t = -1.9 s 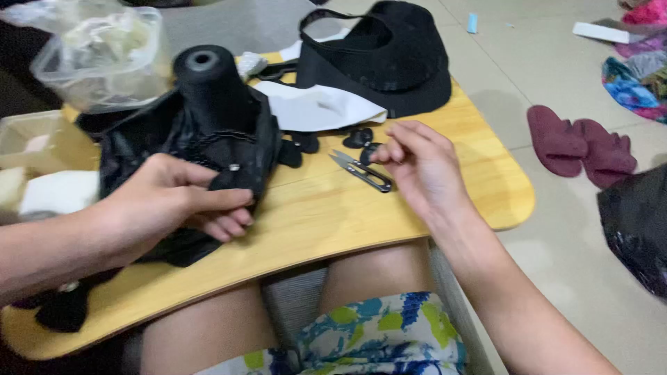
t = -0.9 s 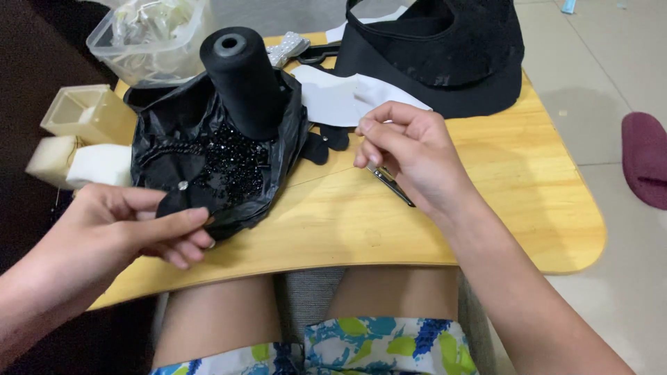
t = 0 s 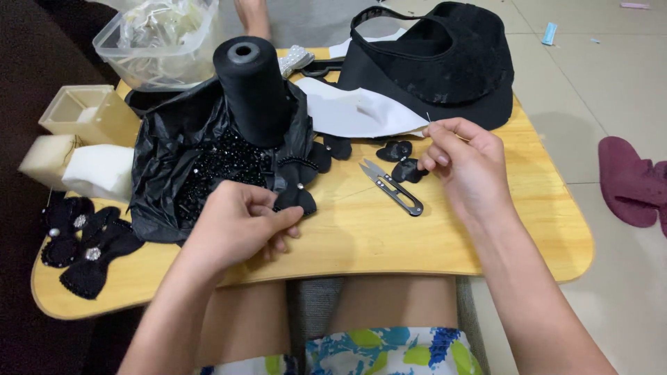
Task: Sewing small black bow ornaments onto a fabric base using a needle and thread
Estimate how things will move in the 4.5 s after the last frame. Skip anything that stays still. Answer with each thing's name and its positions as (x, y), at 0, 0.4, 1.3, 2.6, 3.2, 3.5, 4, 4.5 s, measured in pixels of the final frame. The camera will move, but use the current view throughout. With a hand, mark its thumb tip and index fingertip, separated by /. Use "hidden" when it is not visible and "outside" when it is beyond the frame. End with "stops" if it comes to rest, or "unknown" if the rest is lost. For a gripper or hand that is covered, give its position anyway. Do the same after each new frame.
black beaded bow with rhinestone: (299, 186) (280, 186) stops
threaded sewing needle: (428, 119) (364, 141) (232, 185) (234, 184) (233, 183) (226, 183) (222, 200) (222, 201)
left hand: (302, 213)/(295, 228) (278, 219)/(281, 228) (158, 188)/(163, 187) (160, 191)/(165, 192) (162, 193)/(164, 194) (161, 193)/(166, 193) stops
right hand: (428, 126)/(422, 127) (410, 114)/(405, 109) (247, 191)/(237, 190) (252, 192)/(241, 191) (250, 191)/(238, 184) (243, 183)/(225, 185) (238, 201)/(230, 205) (238, 203)/(222, 199)

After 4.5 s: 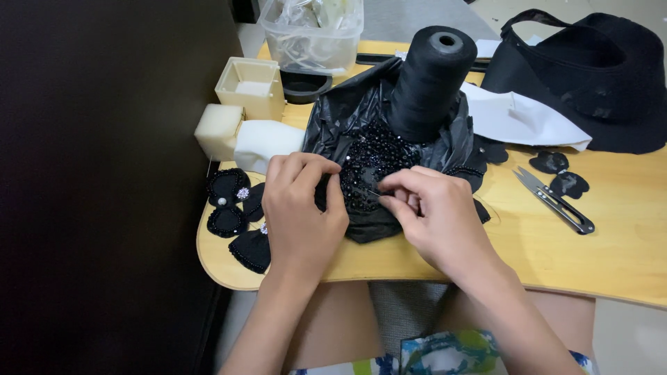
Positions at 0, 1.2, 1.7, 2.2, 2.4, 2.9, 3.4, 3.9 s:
right hand: (391, 198)/(377, 192) (386, 200)/(377, 204) (380, 207)/(364, 200) (396, 196)/(394, 202) (396, 196)/(394, 202) (390, 199)/(382, 189) (390, 196)/(384, 196) (395, 200)/(393, 204)

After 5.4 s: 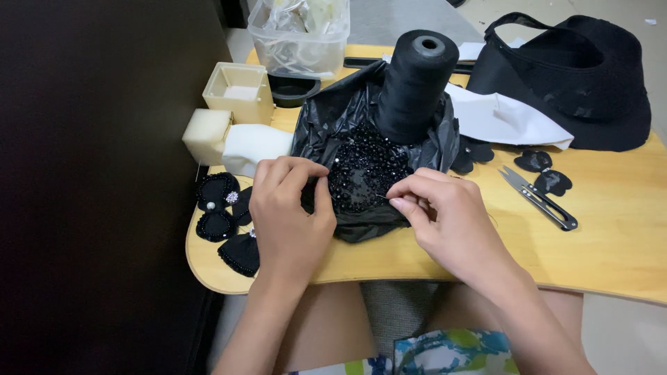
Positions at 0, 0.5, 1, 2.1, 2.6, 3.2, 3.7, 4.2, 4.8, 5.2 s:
black beaded bow with rhinestone: (457, 185) (457, 185) (457, 185) (457, 185) (457, 185) (457, 185) (457, 185) (457, 185) (411, 179) (385, 176)
threaded sewing needle: (380, 196) (379, 189) (375, 187) (370, 200) (420, 149) (402, 147) (410, 143) hidden hidden hidden
left hand: (319, 177)/(326, 176) (320, 178)/(328, 178) (318, 179)/(324, 179) (319, 180)/(326, 181) (369, 161)/(376, 161) (399, 139)/(400, 133) (408, 147)/(415, 154) (414, 170)/(415, 179) (396, 150)/(401, 158) (383, 142)/(384, 156)
right hand: (396, 200)/(390, 205) (392, 196)/(385, 189) (393, 191)/(379, 191) (388, 196)/(370, 197) (433, 163)/(420, 149) (408, 150)/(403, 149) (417, 138)/(411, 130) (468, 111)/(472, 115) (548, 104)/(549, 108) (517, 111)/(518, 115)

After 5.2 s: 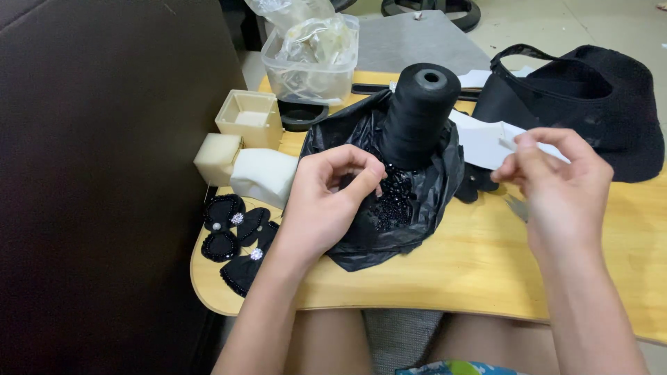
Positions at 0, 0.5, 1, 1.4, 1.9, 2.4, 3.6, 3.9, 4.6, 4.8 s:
black beaded bow with rhinestone: (380, 211) (350, 198) (346, 200) (366, 198) (365, 183) (364, 168) (374, 162) (376, 164) (373, 164) (371, 163)
threaded sewing needle: hidden hidden hidden hidden hidden (376, 202) (396, 188) stops
left hand: (383, 166)/(383, 179) (368, 184)/(374, 190) (371, 166)/(374, 170) (376, 173)/(370, 152) (349, 157)/(388, 201) (367, 179)/(371, 181) (385, 191)/(377, 177) (390, 195)/(380, 179) stops
right hand: (519, 138)/(519, 142) (370, 181)/(358, 194) (381, 178)/(371, 192) (399, 164)/(393, 178) (381, 187)/(372, 201) (383, 209)/(372, 216) (404, 189)/(403, 200) (405, 187)/(405, 199) (401, 191)/(401, 196) (401, 192)/(401, 196)

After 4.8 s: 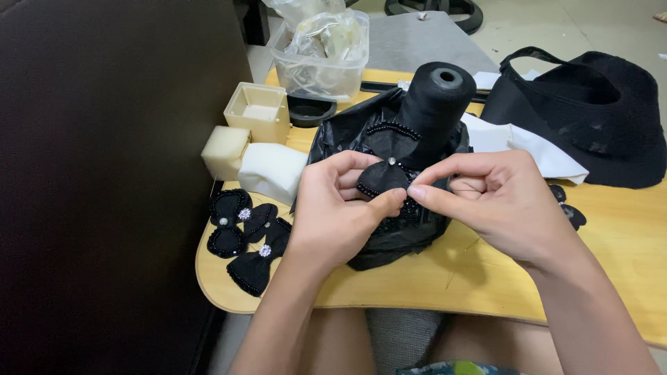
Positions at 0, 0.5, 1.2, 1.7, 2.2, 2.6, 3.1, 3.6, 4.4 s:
black beaded bow with rhinestone: (392, 161) (393, 164) (391, 164) (389, 166) (388, 167) (388, 167) (368, 167) (351, 171) (314, 167)
left hand: (401, 195)/(390, 176) (403, 199)/(392, 178) (402, 194)/(391, 178) (404, 198)/(386, 177) (403, 200)/(388, 180) (400, 200)/(384, 178) (379, 196)/(365, 176) (359, 196)/(347, 178) (332, 192)/(314, 175)
right hand: (414, 192)/(414, 196) (414, 191)/(420, 200) (413, 189)/(416, 199) (411, 192)/(414, 195) (410, 194)/(416, 199) (412, 192)/(414, 195) (438, 174)/(441, 178) (487, 165)/(494, 174) (494, 133)/(498, 153)

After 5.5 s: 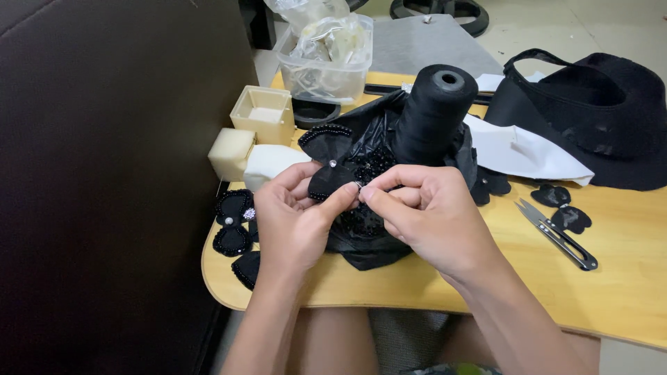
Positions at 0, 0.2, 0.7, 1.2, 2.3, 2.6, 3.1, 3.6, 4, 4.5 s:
black beaded bow with rhinestone: (332, 164) (332, 164) (334, 167) (328, 164) (362, 188) (346, 190) (336, 214) (348, 236) (359, 244) (364, 214)
left hand: (356, 188)/(340, 173) (356, 188)/(336, 176) (357, 188)/(342, 178) (351, 185)/(333, 179) (381, 219)/(372, 201) (365, 220)/(361, 202) (365, 230)/(357, 211) (372, 228)/(367, 224) (376, 246)/(376, 243) (376, 202)/(375, 205)
right hand: (366, 192)/(368, 210) (366, 192)/(368, 209) (366, 192)/(370, 211) (357, 200)/(354, 205) (422, 158)/(420, 170) (502, 156)/(510, 147) (531, 128)/(526, 142) (539, 112)/(520, 135) (546, 100)/(527, 124) (481, 139)/(479, 139)

